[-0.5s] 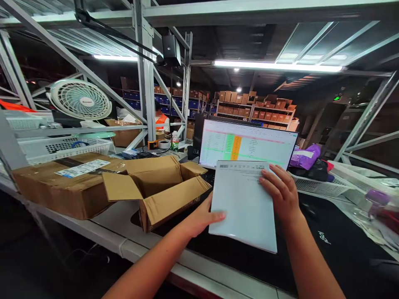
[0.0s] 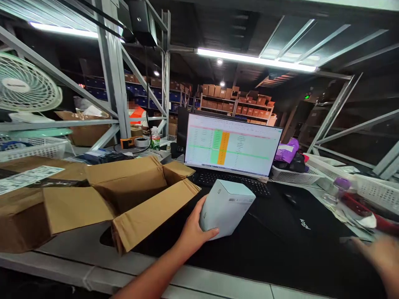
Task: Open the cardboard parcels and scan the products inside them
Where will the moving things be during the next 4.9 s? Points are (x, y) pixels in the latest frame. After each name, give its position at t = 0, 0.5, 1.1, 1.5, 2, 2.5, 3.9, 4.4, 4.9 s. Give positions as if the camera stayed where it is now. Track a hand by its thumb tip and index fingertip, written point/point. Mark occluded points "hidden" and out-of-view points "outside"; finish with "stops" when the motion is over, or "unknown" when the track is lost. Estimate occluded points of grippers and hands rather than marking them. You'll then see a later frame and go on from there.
light blue beauty product box: (226, 209) (230, 212) (228, 211) (229, 214) (231, 216) (235, 221) (252, 261) (252, 251) (251, 248)
gray handheld barcode scanner: (358, 248) (347, 231) (291, 245) (327, 228) (337, 236) (344, 242) stops
black computer mouse: (291, 199) (291, 199) (291, 199) (291, 199) (291, 199) (290, 192) (287, 191) (290, 196) (290, 196)
left hand: (218, 229)/(207, 196) (218, 232)/(210, 203) (218, 231)/(208, 204) (218, 233)/(209, 205) (218, 234)/(211, 206) (216, 239)/(216, 210) (212, 258)/(233, 247) (218, 254)/(232, 242) (222, 252)/(230, 238)

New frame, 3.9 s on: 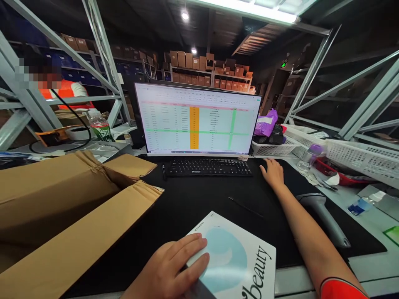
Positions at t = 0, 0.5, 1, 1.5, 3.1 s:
light blue beauty product box: (231, 262) (229, 253) (228, 248) stops
left hand: (181, 276)/(206, 259) (187, 271)/(203, 254) (191, 270)/(201, 249) (189, 264)/(200, 247) (195, 278)/(201, 245)
right hand: (261, 166)/(262, 159) (219, 165)/(219, 161) (240, 171)/(231, 169) (247, 166)/(242, 160) (263, 174)/(264, 168)

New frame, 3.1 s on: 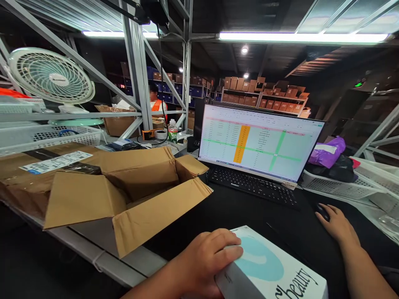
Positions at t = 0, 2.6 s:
open brown cardboard box: (137, 195) (167, 208)
black computer mouse: (325, 213) outside
right hand: (317, 212)/(318, 205) outside/(115, 291)

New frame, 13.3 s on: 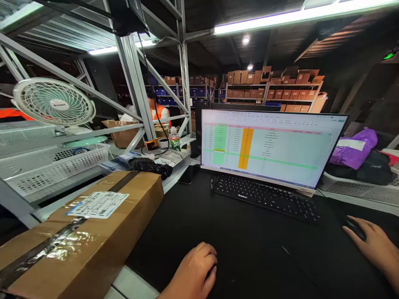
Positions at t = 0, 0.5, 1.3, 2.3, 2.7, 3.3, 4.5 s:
left hand: (210, 266)/(217, 269) (248, 207)/(243, 199) (237, 199)/(230, 185) (236, 201)/(233, 185) (237, 203)/(235, 188) stops
right hand: (346, 227)/(346, 217) (346, 225)/(345, 217) (347, 225)/(347, 218) (350, 225)/(356, 217) stops

